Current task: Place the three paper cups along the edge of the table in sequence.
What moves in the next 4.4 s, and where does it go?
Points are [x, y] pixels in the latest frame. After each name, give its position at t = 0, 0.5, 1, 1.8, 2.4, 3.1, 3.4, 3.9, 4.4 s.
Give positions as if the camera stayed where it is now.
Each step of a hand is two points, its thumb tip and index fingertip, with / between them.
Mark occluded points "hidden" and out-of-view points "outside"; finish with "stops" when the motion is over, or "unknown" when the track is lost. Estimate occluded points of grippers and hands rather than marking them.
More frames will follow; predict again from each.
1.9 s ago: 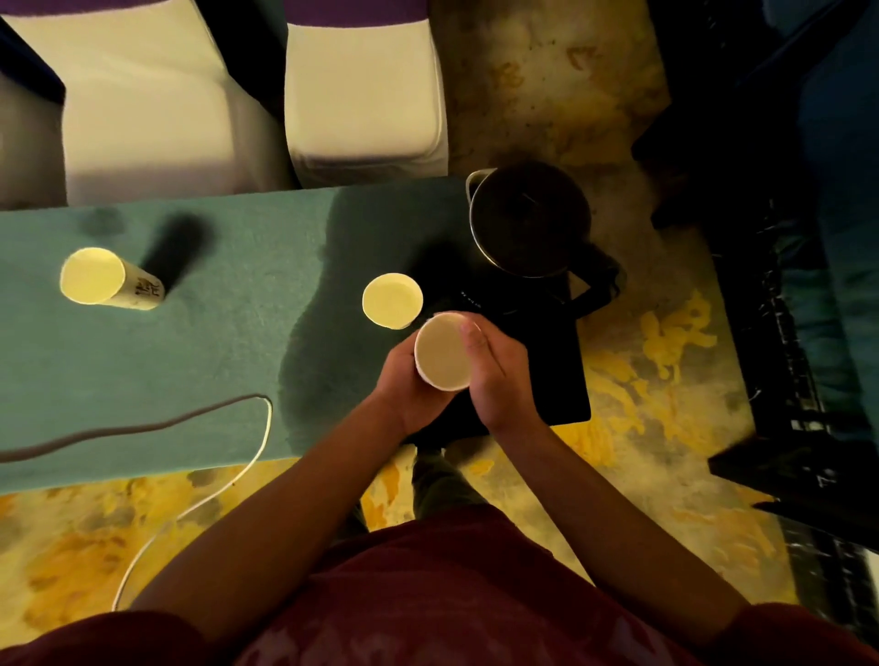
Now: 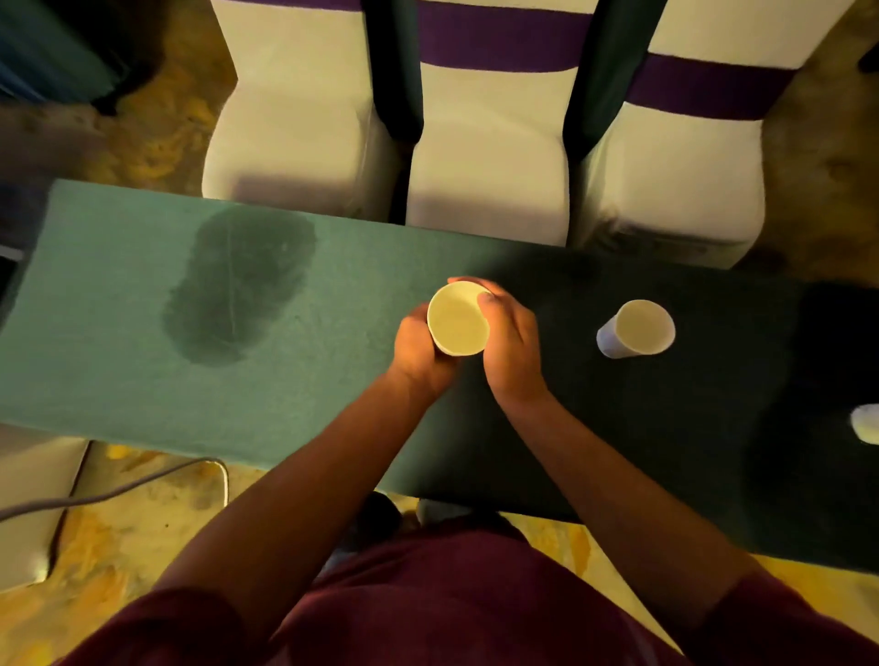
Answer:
white paper cup: [460, 319] [431, 291] [414, 292] [409, 294] stops
left hand: [439, 315]/[462, 310] [421, 274]/[426, 278] [370, 264]/[393, 274] [359, 278]/[379, 284] [352, 253]/[373, 250] [512, 324]/[533, 326] [674, 391]/[709, 403] [865, 471]/outside [851, 411]/[869, 416]
right hand: [485, 297]/[457, 288] [449, 270]/[431, 259] [432, 275]/[416, 266] [419, 280]/[424, 271] [473, 282]/[482, 252] [692, 395]/[703, 350] outside outside outside

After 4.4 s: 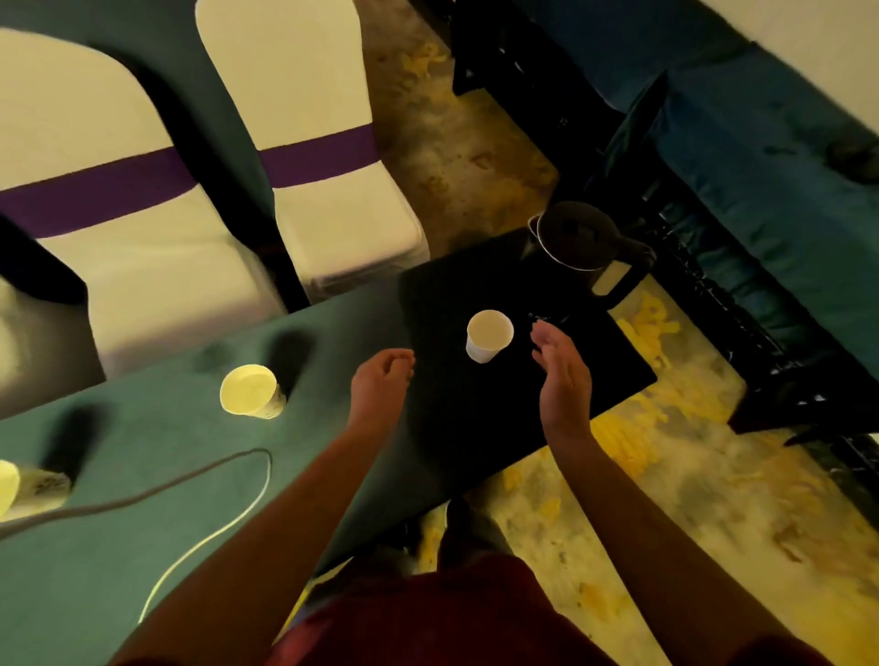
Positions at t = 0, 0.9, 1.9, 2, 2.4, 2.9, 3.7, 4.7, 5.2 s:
white paper cup: [488, 335] [482, 341] [465, 316] [460, 316] [388, 348] [194, 525] outside outside outside
left hand: [401, 362]/[415, 358] [432, 340]/[436, 342] [459, 291]/[464, 293] [459, 280]/[451, 294] [378, 343]/[381, 327] [173, 541]/[169, 517] outside outside outside
right hand: [549, 344]/[537, 326] [500, 315]/[479, 309] [486, 276]/[457, 274] [477, 276]/[449, 276] [392, 301]/[358, 320] [152, 506]/[107, 537] outside outside outside

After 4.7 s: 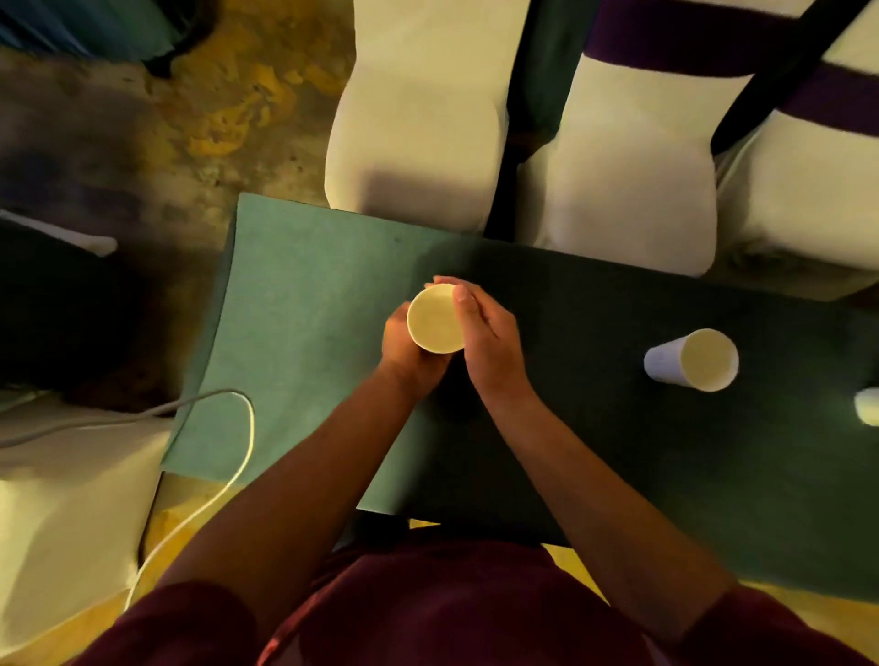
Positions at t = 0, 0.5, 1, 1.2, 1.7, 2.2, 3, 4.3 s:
white paper cup: [438, 319] [411, 309] [410, 318] [402, 321] [402, 321] [402, 321] [402, 321] hidden
left hand: [426, 303]/[444, 302] [396, 287]/[407, 288] [375, 291]/[394, 293] [356, 295]/[375, 292] [467, 246]/[483, 242] [765, 299]/[811, 295] outside outside
right hand: [461, 290]/[437, 285] [433, 284]/[415, 280] [430, 296]/[418, 287] [443, 288]/[435, 276] [595, 309]/[577, 274] outside outside outside

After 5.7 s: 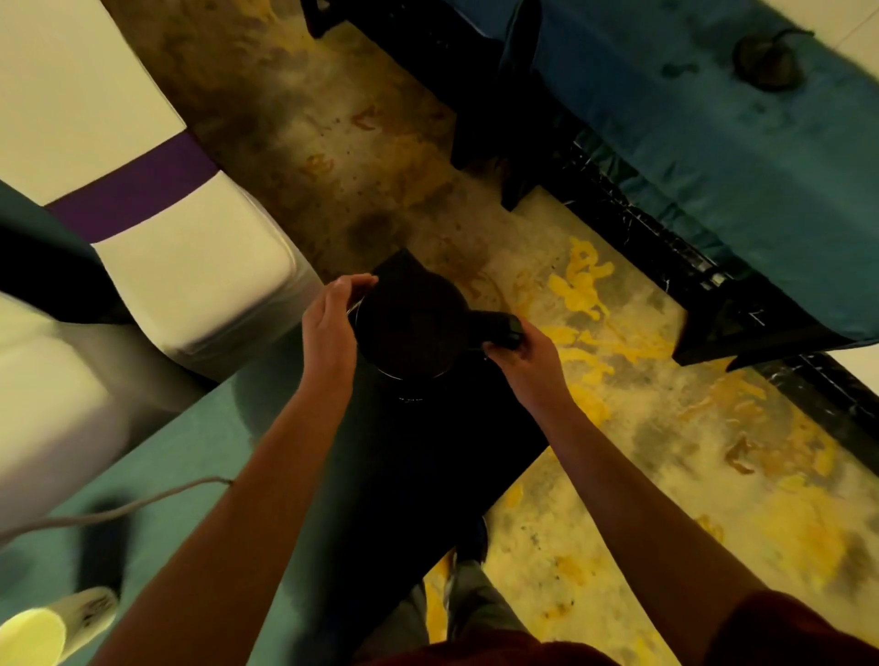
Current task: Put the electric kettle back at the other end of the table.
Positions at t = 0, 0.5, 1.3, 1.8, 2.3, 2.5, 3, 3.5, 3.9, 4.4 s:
black electric kettle: [415, 334] [413, 331] [566, 351] [848, 441] outside outside outside outside outside outside
left hand: [342, 283]/[375, 282] [362, 277]/[390, 262] [554, 247]/[607, 203] outside outside outside outside outside outside outside
right hand: [484, 345]/[482, 327] [481, 348]/[474, 333] [701, 385]/[740, 408] outside outside outside outside outside outside outside

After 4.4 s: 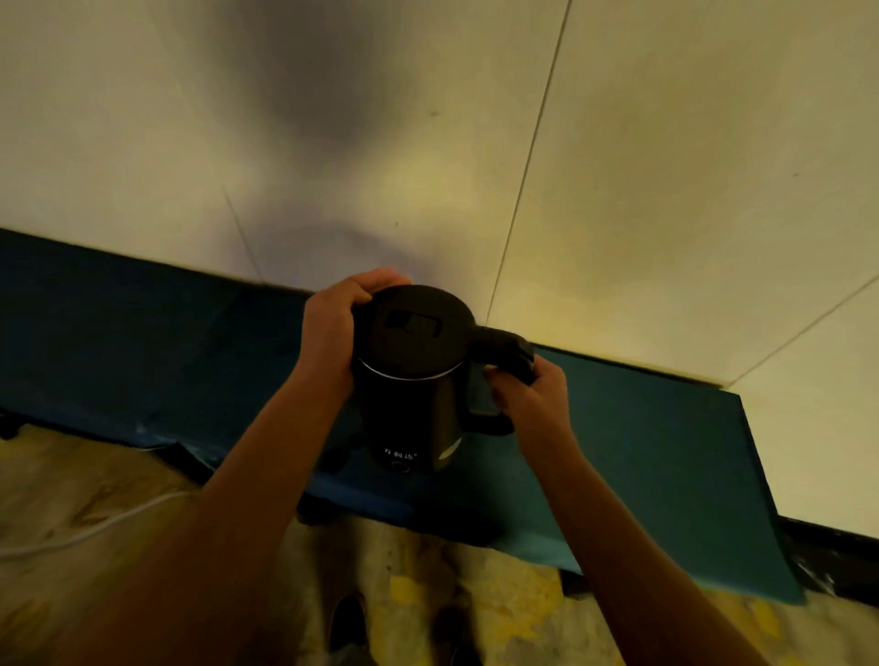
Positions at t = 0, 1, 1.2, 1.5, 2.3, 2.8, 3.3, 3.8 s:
black electric kettle: [413, 373] [404, 326] [414, 331] [426, 334] [436, 343] [443, 342] [431, 350] [431, 361]
left hand: [366, 301]/[398, 280] [382, 287]/[400, 278] [392, 294]/[411, 286] [404, 294]/[423, 288] [410, 305]/[427, 298] [418, 301]/[434, 295] [405, 311]/[422, 305] [409, 314]/[418, 317]
right hand: [490, 375]/[492, 377] [455, 340]/[448, 330] [464, 349]/[457, 337] [472, 350]/[466, 337] [480, 368]/[476, 364] [484, 351]/[486, 358] [475, 372]/[478, 378] [470, 375]/[478, 374]

